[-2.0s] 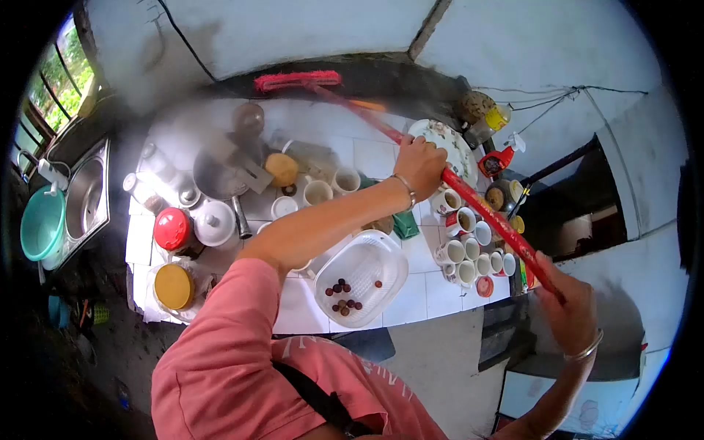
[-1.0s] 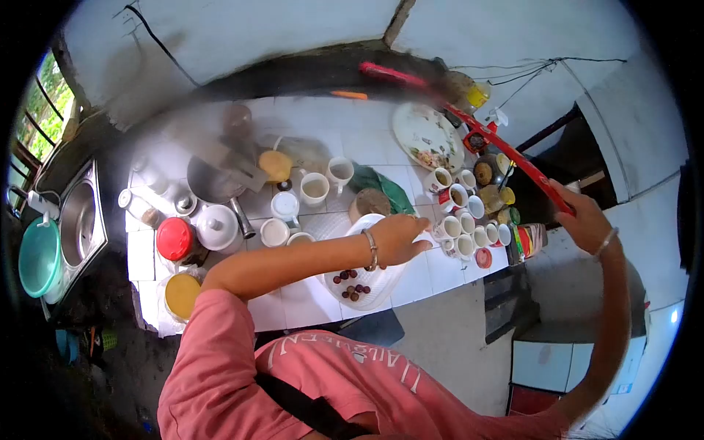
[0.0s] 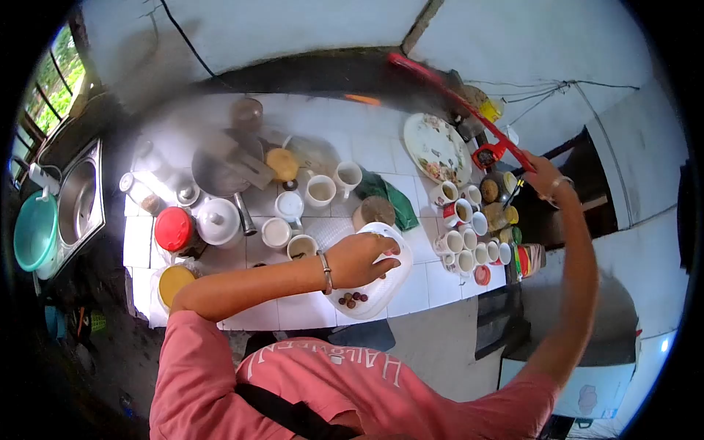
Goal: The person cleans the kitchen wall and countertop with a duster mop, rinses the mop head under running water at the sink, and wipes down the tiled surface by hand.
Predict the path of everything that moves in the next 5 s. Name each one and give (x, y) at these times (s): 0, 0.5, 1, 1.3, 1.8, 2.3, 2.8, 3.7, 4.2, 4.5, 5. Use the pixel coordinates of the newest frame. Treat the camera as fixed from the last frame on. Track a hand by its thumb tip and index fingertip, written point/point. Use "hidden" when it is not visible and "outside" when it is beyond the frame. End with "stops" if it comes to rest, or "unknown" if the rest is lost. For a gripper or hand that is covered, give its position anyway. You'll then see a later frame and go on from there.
red long-handled duster mop: (468, 110) (435, 96) (395, 126) (410, 133) (470, 172) (489, 197) (512, 189) (508, 173) (513, 148) (522, 153) (523, 151)
left hand: (395, 264)/(392, 255) (417, 247)/(412, 239) (418, 183)/(414, 142) (452, 173)/(449, 153) (486, 231)/(494, 224) (514, 266)/(516, 254) (541, 242)/(535, 227) (512, 194)/(504, 187) (530, 180)/(526, 174) (563, 194)/(556, 186) (550, 182)/(545, 179)
right hand: (529, 175)/(520, 152) (455, 145)/(457, 141) (471, 256)/(467, 211) (497, 292)/(507, 246) (526, 351)/(532, 318) (554, 361)/(560, 337) (596, 318)/(594, 300) (570, 246)/(561, 239) (613, 219)/(599, 226) (653, 237)/(644, 249) (631, 224)/(621, 220)

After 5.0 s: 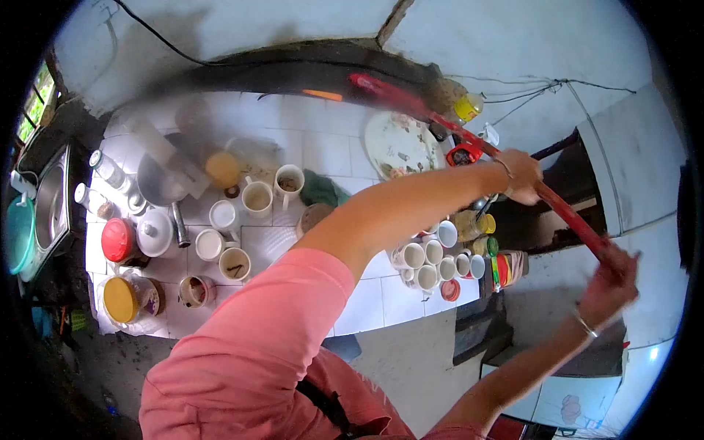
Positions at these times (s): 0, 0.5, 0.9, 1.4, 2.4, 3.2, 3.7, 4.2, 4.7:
red long-handled duster mop: (493, 154) (466, 159) (449, 127) (435, 118) (341, 126) (87, 199) (109, 212) (347, 179) (286, 174)
left hand: (528, 195)/(523, 190) (496, 207)/(490, 195) (467, 155)/(459, 147) (459, 153)/(453, 142) (419, 195)/(410, 180) (175, 192)/(160, 187) (196, 220)/(180, 212) (419, 237)/(414, 226) (375, 237)/(367, 218)
right hand: (632, 258)/(620, 253) (598, 294)/(578, 301) (530, 199)/(519, 207) (549, 197)/(533, 207) (590, 332)/(561, 359) unknown

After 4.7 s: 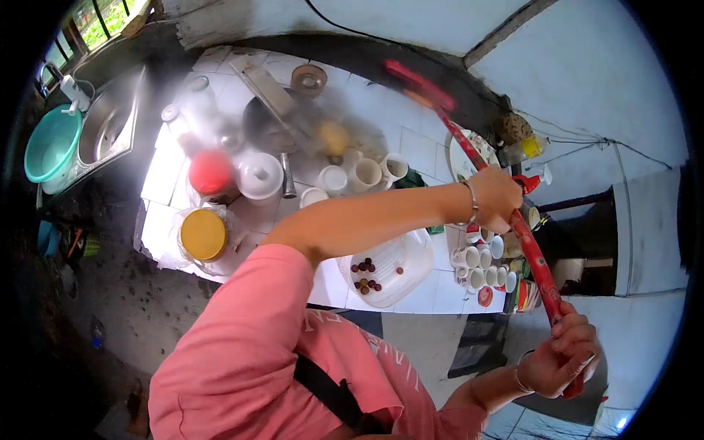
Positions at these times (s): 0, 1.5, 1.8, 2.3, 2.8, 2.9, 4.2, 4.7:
red long-handled duster mop: (484, 170) (460, 156) (494, 182) (437, 148) (282, 15) (220, 48) (81, 151) (93, 154)
white faucet lever: hidden hidden hidden hidden hidden hidden (33, 135) (72, 113)
left hand: (500, 227)/(497, 213) (490, 221)/(484, 207) (516, 250)/(513, 233) (484, 231)/(476, 217) (252, 35)/(235, 41) (186, 71)/(181, 69) (52, 152)/(53, 147) (76, 105)/(79, 106)
right hand: (589, 349)/(566, 350) (610, 379)/(584, 380) (598, 413)/(577, 417) (597, 403)/(571, 413) (626, 398)/(612, 397) (619, 373)/(615, 337) (81, 176)/(85, 179) (84, 206)/(90, 202)

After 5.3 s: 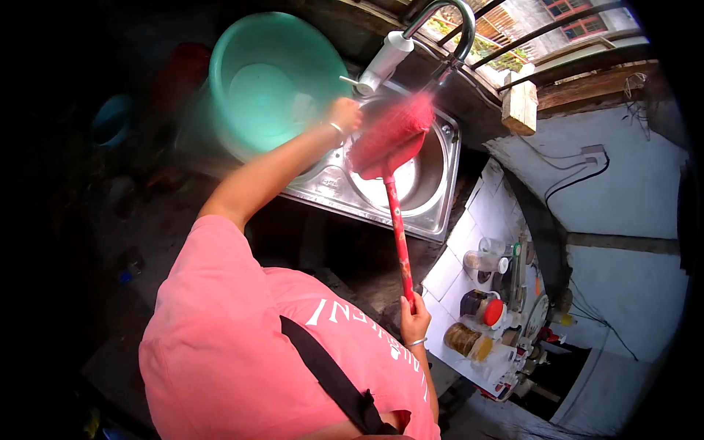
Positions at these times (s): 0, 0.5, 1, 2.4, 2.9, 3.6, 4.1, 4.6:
red long-handled duster mop: (398, 231) (405, 245) (402, 245) (409, 252) (415, 251) (415, 252) (412, 253) (405, 254)
left hand: (356, 102)/(358, 105) (380, 111)/(385, 114) (355, 97)/(354, 80) (388, 140)/(385, 143) (380, 141)/(383, 144) (383, 122)/(391, 132) (384, 113)/(384, 110) (349, 115)/(357, 110)
right hand: (404, 299)/(410, 293) (407, 308)/(414, 303) (404, 308)/(410, 302) (417, 319)/(423, 312) (421, 316)/(424, 309) (422, 309)/(427, 303) (421, 305)/(429, 297) (411, 306)/(416, 298)

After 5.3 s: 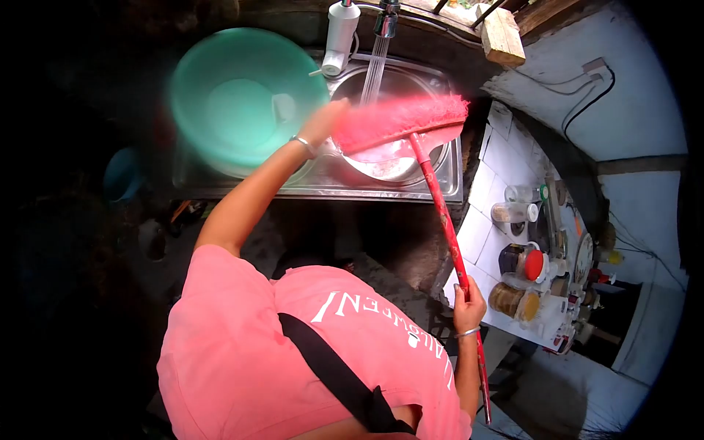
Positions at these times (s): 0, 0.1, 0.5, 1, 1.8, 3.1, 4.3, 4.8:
red long-handled duster mop: (445, 220) (450, 221) (466, 216) (469, 207) (441, 205) (428, 225) (458, 220) (467, 233)
white faucet lever: (316, 73) (316, 73) (316, 73) (316, 73) (316, 73) (316, 73) (316, 65) (325, 60)
left hand: (345, 105)/(350, 106) (364, 114)/(362, 104) (367, 112)/(366, 110) (388, 113)/(387, 107) (368, 105)/(368, 106) (337, 103)/(345, 107) (309, 60)/(307, 60) (417, 166)/(439, 142)
right hand: (459, 288)/(467, 277) (464, 286)/(473, 275) (481, 284)/(489, 273) (487, 282)/(496, 272) (472, 273)/(480, 258) (461, 287)/(466, 274) (473, 283)/(480, 272) (465, 272)/(462, 265)

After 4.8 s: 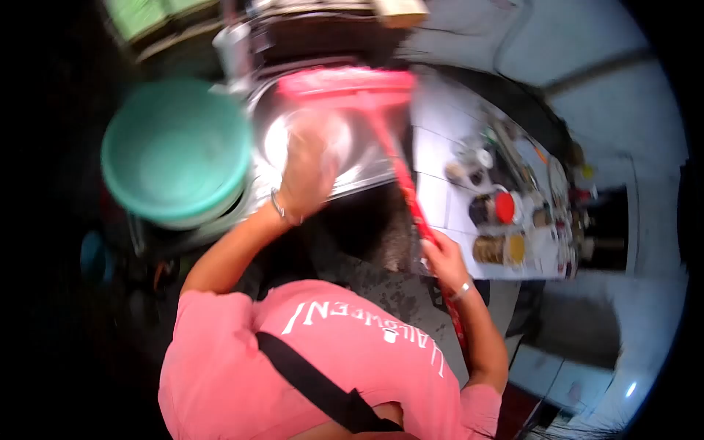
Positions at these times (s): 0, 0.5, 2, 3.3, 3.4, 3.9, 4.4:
red long-handled duster mop: (412, 203) (510, 241) (603, 212) (602, 209) (604, 210) (606, 218) (613, 222)
left hand: (327, 158)/(337, 127) (497, 212)/(503, 213) (596, 211)/(597, 207) (595, 206)/(594, 204) (596, 207)/(594, 205) (599, 216)/(599, 213) (609, 222)/(608, 220)
right hand: (424, 244)/(420, 237) (523, 313)/(532, 294) (623, 261)/(624, 251) (619, 258)/(622, 247) (622, 260)/(625, 248) (622, 269)/(626, 257) (636, 275)/(640, 263)

